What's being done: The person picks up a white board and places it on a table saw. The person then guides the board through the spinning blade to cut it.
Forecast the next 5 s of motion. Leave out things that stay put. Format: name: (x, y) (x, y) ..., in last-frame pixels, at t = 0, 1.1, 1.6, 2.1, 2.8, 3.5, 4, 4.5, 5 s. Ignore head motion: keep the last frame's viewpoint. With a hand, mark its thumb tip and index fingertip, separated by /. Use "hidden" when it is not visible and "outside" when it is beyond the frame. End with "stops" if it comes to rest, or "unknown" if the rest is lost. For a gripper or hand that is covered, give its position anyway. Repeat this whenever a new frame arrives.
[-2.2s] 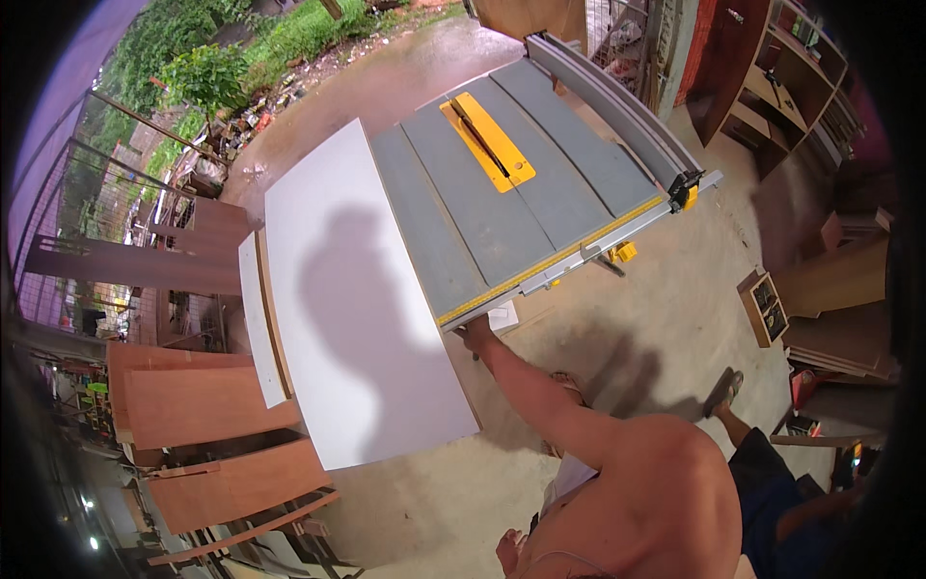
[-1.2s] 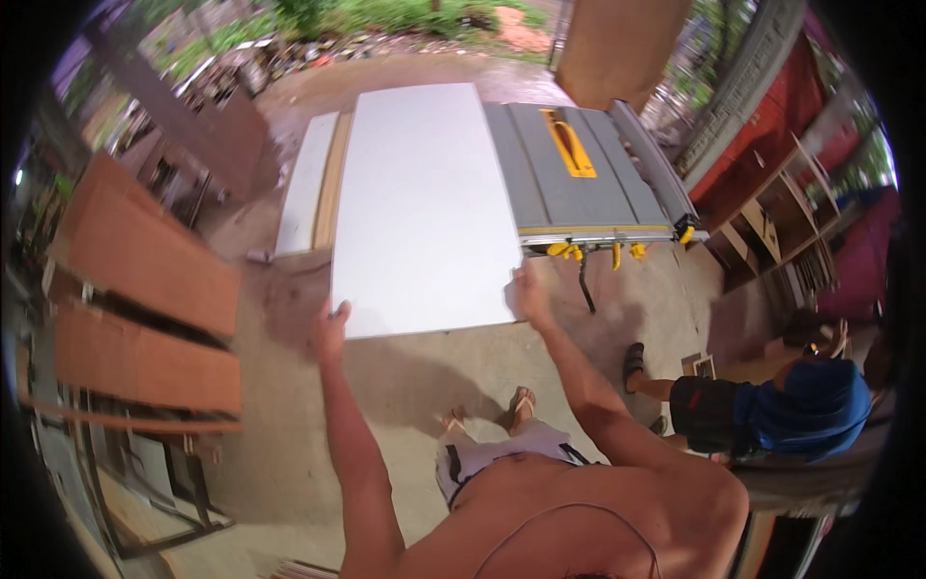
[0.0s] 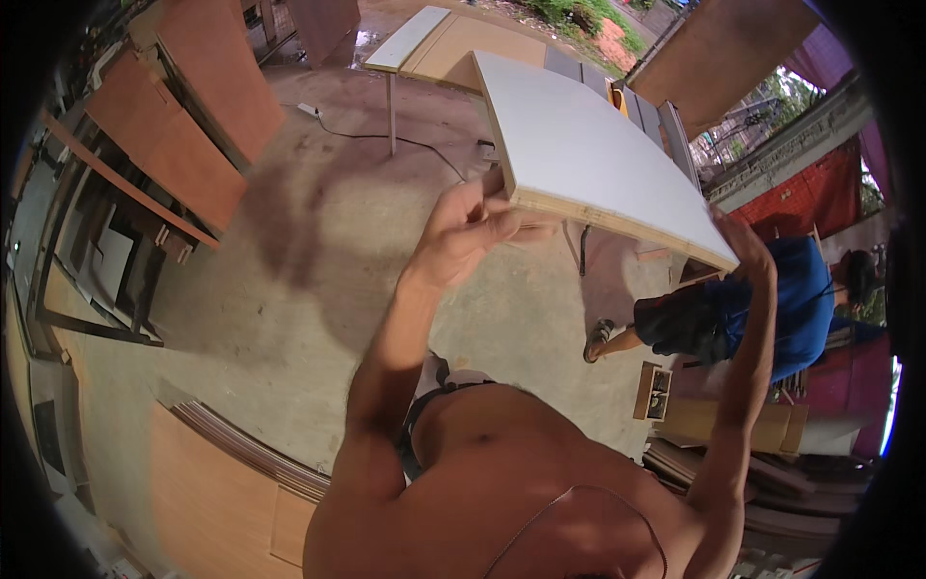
white rectangular board: (586, 145) (585, 166) (533, 225) (593, 265) (631, 276) (634, 273) stops
left hand: (523, 215)/(543, 180) (470, 191)/(502, 207) (419, 296)/(413, 297) (497, 325)/(487, 302) (556, 341)/(543, 315) (567, 345)/(554, 315) (572, 338)/(558, 310) stops
right hand: (722, 222)/(717, 236) (696, 248)/(695, 236) (591, 362)/(594, 363) (638, 399)/(650, 387) (670, 395)/(676, 384) (674, 391)/(679, 381) (678, 386)/(683, 375) stops

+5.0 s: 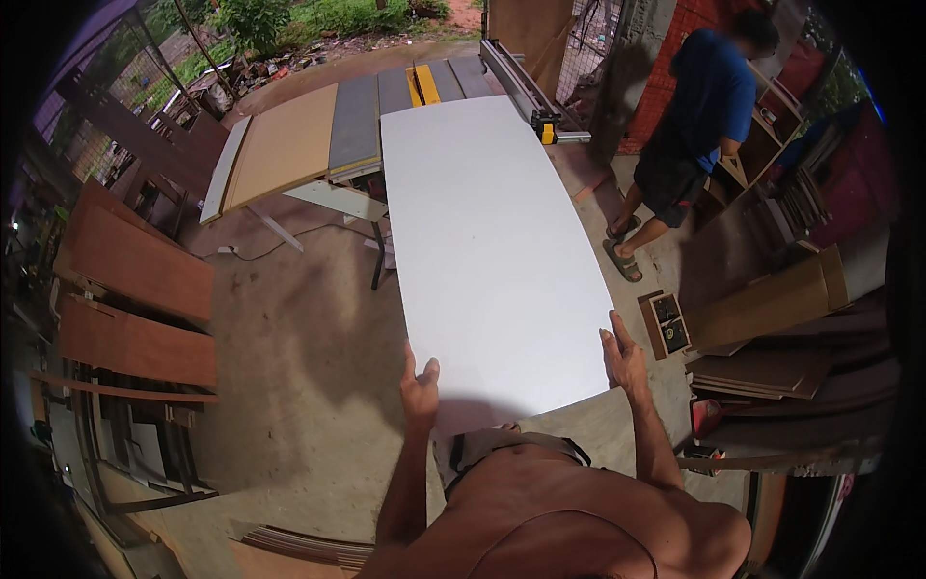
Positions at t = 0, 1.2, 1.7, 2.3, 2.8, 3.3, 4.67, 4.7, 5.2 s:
white rectangular board: (492, 243) (484, 215) (482, 213) (479, 207) (475, 198) (471, 185) (465, 169) stops
left hand: (434, 364)/(410, 343) (427, 332)/(403, 313) (427, 327)/(404, 307) (425, 318)/(401, 302) (425, 309)/(401, 293) (424, 296)/(400, 281) (420, 273)/(399, 260) stops
right hand: (607, 334)/(616, 313) (597, 301)/(605, 288) (597, 297)/(605, 281) (593, 291)/(603, 278) (590, 281)/(601, 267) (587, 268)/(597, 257) (578, 245)/(589, 237) stops

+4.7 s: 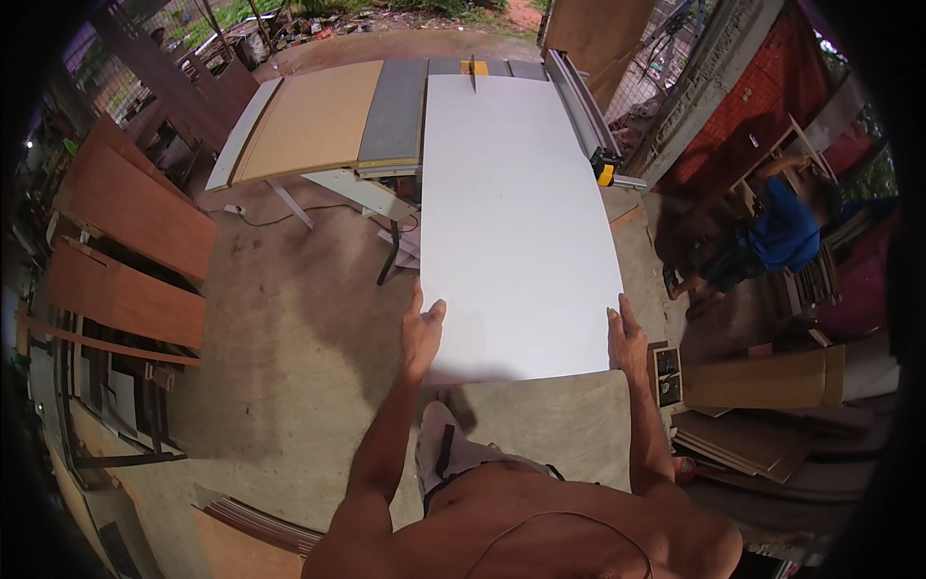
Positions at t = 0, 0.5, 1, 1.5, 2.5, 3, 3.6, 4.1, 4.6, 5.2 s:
white rectangular board: (514, 200) (512, 194) (511, 187) (508, 181) (507, 171) (505, 167) (506, 164) (505, 161) stops
left hand: (441, 305)/(420, 282) (441, 298)/(418, 275) (440, 289)/(419, 267) (441, 282)/(418, 260) (441, 266)/(418, 244) (441, 257)/(417, 237) (441, 249)/(418, 229) (441, 244)/(418, 225) (441, 241)/(419, 225) (437, 233)/(416, 218)
right hand: (614, 312)/(624, 300) (611, 304)/(622, 292) (611, 296)/(621, 285) (608, 287)/(619, 277) (606, 274)/(616, 263) (604, 267)/(614, 257) (603, 260)/(614, 250) (603, 254)/(612, 243) (602, 251)/(611, 240) (598, 243)/(608, 235)

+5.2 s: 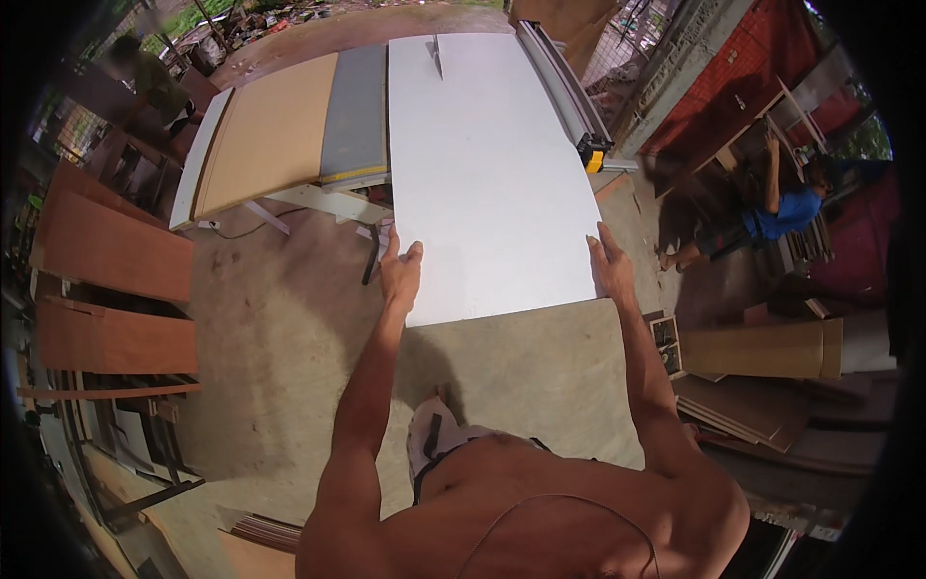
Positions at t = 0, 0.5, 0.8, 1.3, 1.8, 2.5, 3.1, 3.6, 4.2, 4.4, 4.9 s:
white rectangular board: (483, 152) (483, 145) (484, 143) (481, 136) (480, 133) (478, 125) (477, 121) (479, 130) stops
left hand: (419, 245)/(394, 228) (422, 241)/(396, 223) (421, 238)/(396, 221) (422, 234)/(394, 217) (421, 231)/(394, 214) (422, 219)/(396, 202) (421, 213)/(396, 199) (422, 209)/(396, 193) (438, 283)/(402, 221) (430, 288)/(400, 224) (429, 289)/(403, 225)
right hand: (593, 241)/(602, 228) (593, 236)/(601, 222) (592, 234)/(602, 222) (591, 229)/(601, 217) (589, 225)/(600, 213) (587, 215)/(599, 205) (585, 209)/(595, 198) (525, 289)/(504, 217) (530, 274)/(501, 211) stops

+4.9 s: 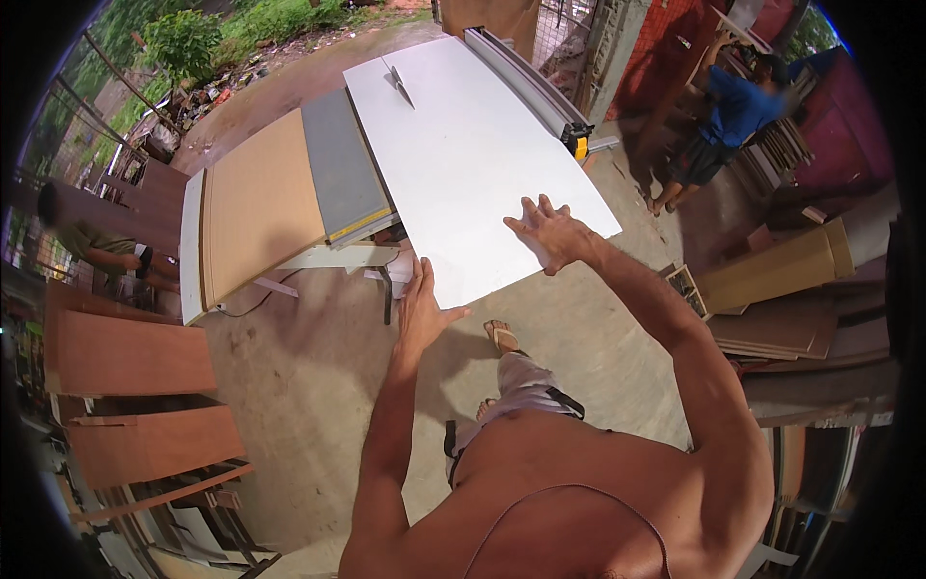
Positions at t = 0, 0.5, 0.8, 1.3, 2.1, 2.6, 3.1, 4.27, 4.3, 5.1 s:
white rectangular board: (467, 152) (464, 149) (463, 146) (460, 140) (456, 138) (454, 134) (453, 133) (448, 125) stops
left hand: (464, 313)/(421, 261) (462, 307)/(418, 254) (461, 305)/(418, 252) (459, 299)/(416, 246) (457, 291)/(412, 241) (456, 288)/(411, 237) (455, 284)/(410, 233) (450, 273)/(406, 222) (450, 272)/(406, 222) (447, 264)/(403, 213)
right hand: (556, 271)/(510, 220) (551, 262)/(508, 214) (550, 262)/(506, 212) (549, 258)/(503, 207) (546, 252)/(499, 201) (545, 248)/(497, 198) (542, 243)/(495, 194) (535, 238)/(491, 184) (535, 237)/(491, 184) (532, 229)/(486, 178)

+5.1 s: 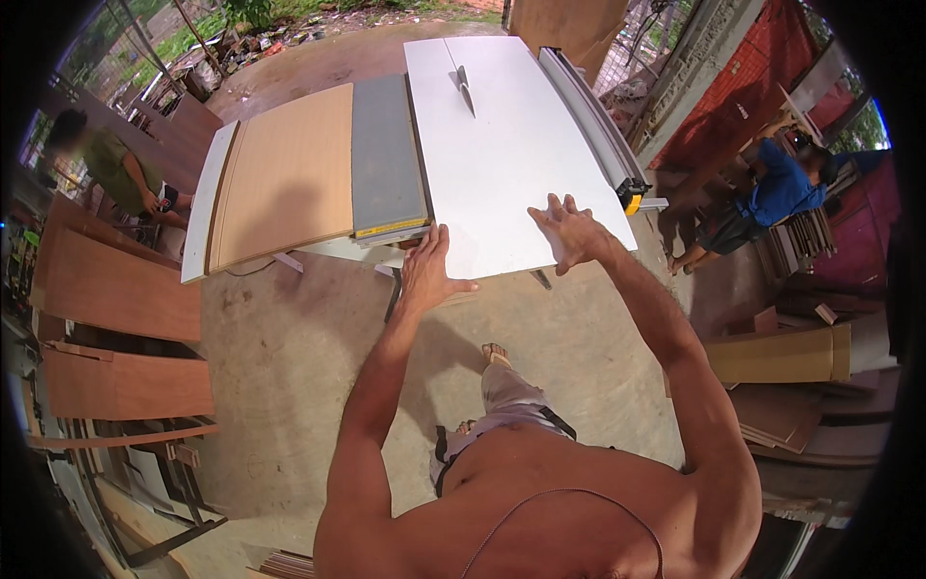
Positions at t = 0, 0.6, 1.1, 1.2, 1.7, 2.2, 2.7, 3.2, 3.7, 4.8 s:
white rectangular board: (508, 142) (508, 138) (507, 138) (505, 137) (505, 137) (503, 133) (502, 128) (500, 123) (505, 129) (499, 120)
left hand: (473, 290)/(439, 226) (470, 285)/(438, 222) (470, 282)/(439, 221) (468, 283)/(439, 221) (466, 281)/(438, 221) (465, 274)/(437, 215) (464, 264)/(432, 210) (461, 258)/(428, 204) (455, 249)/(424, 198) (451, 233)/(426, 186)
right hand: (565, 275)/(533, 210) (564, 268)/(530, 205) (567, 266)/(564, 215) (572, 262)/(571, 217) (574, 258)/(570, 215) (572, 252)/(568, 209) (571, 244)/(566, 202) (569, 238)/(562, 196) (567, 232)/(556, 194) (557, 219)/(550, 183)

